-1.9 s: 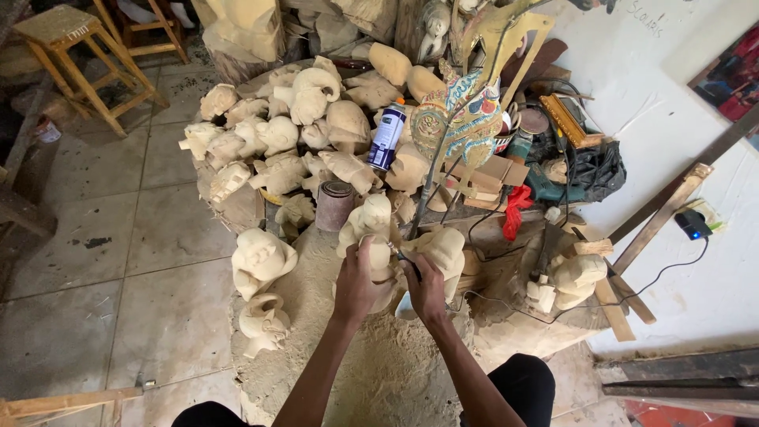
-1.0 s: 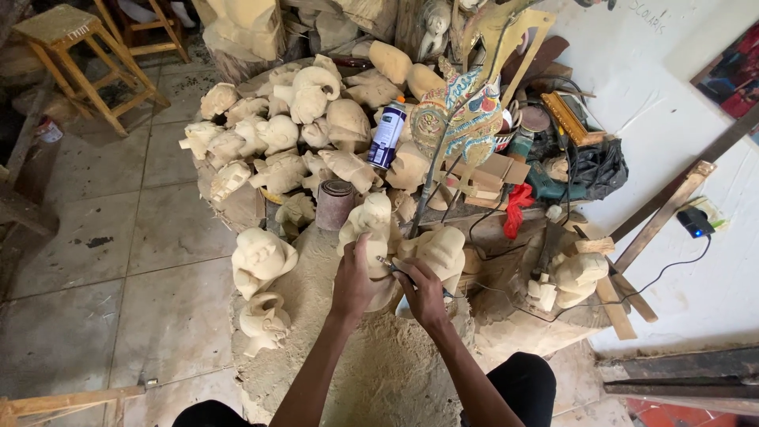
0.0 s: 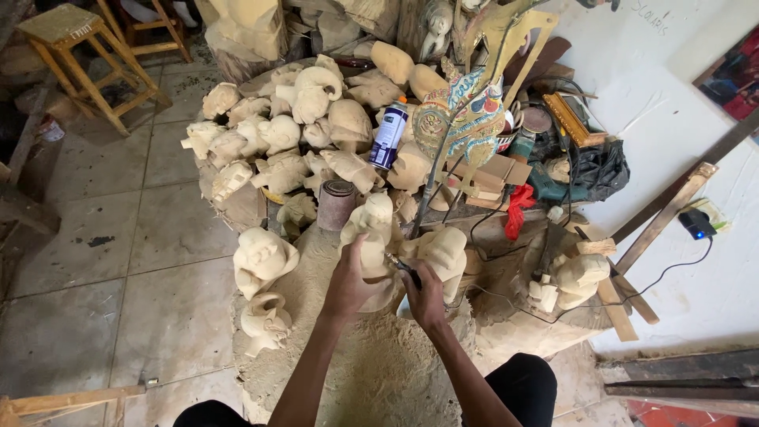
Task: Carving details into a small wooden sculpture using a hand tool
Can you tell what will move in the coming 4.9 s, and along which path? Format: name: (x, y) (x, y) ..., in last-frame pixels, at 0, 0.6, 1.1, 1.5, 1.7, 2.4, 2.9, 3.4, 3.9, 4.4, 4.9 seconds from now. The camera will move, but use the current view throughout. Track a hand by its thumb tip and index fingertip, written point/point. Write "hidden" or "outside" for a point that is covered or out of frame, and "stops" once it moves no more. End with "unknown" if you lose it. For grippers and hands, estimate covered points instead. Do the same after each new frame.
right hand: (398, 272)/(401, 267) (394, 262)/(396, 257) (392, 262)/(391, 257) (389, 267)/(388, 261) (388, 269)/(387, 264) (388, 278)/(392, 277) (393, 278)/(393, 276) (394, 275)/(396, 270) (387, 270)/(390, 263) (392, 253)/(390, 246) (387, 253)/(383, 246)

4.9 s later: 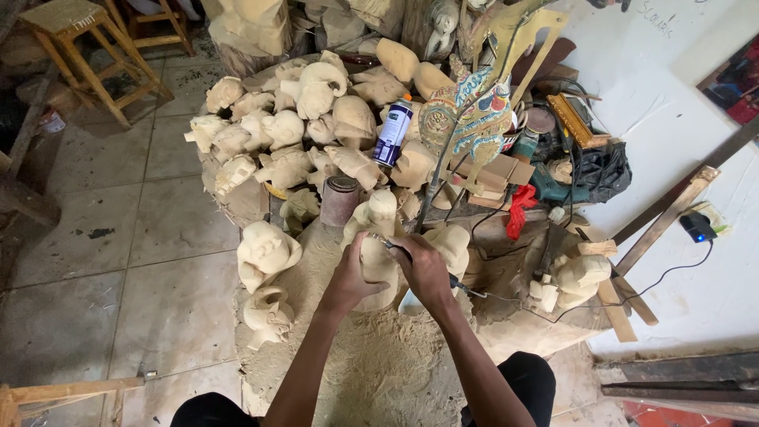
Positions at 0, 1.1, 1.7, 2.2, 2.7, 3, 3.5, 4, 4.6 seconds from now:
right hand: (391, 250)/(388, 243) (387, 250)/(382, 246) (382, 267)/(381, 260) (383, 257)/(382, 253) (380, 261)/(380, 257) (381, 259)/(380, 254) (379, 262)/(383, 258) (379, 266)/(382, 262) (387, 256)/(386, 249)

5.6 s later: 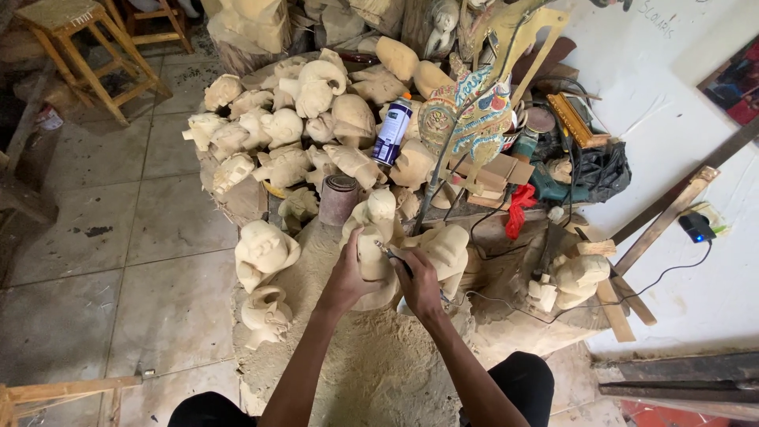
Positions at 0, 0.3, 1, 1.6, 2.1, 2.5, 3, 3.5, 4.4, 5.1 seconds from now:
corded rotary carving tool: (409, 270) (409, 269) (404, 278) (408, 276) (407, 274) (410, 278) (418, 280) (414, 283) stops
right hand: (392, 260)/(392, 253) (392, 258)/(391, 253) (385, 267)/(384, 261) (385, 266)/(386, 263) (383, 267)/(386, 264) (380, 274)/(380, 271) (399, 273)/(400, 270) (396, 273)/(397, 270) (400, 277)/(398, 274) (399, 279)/(398, 276)

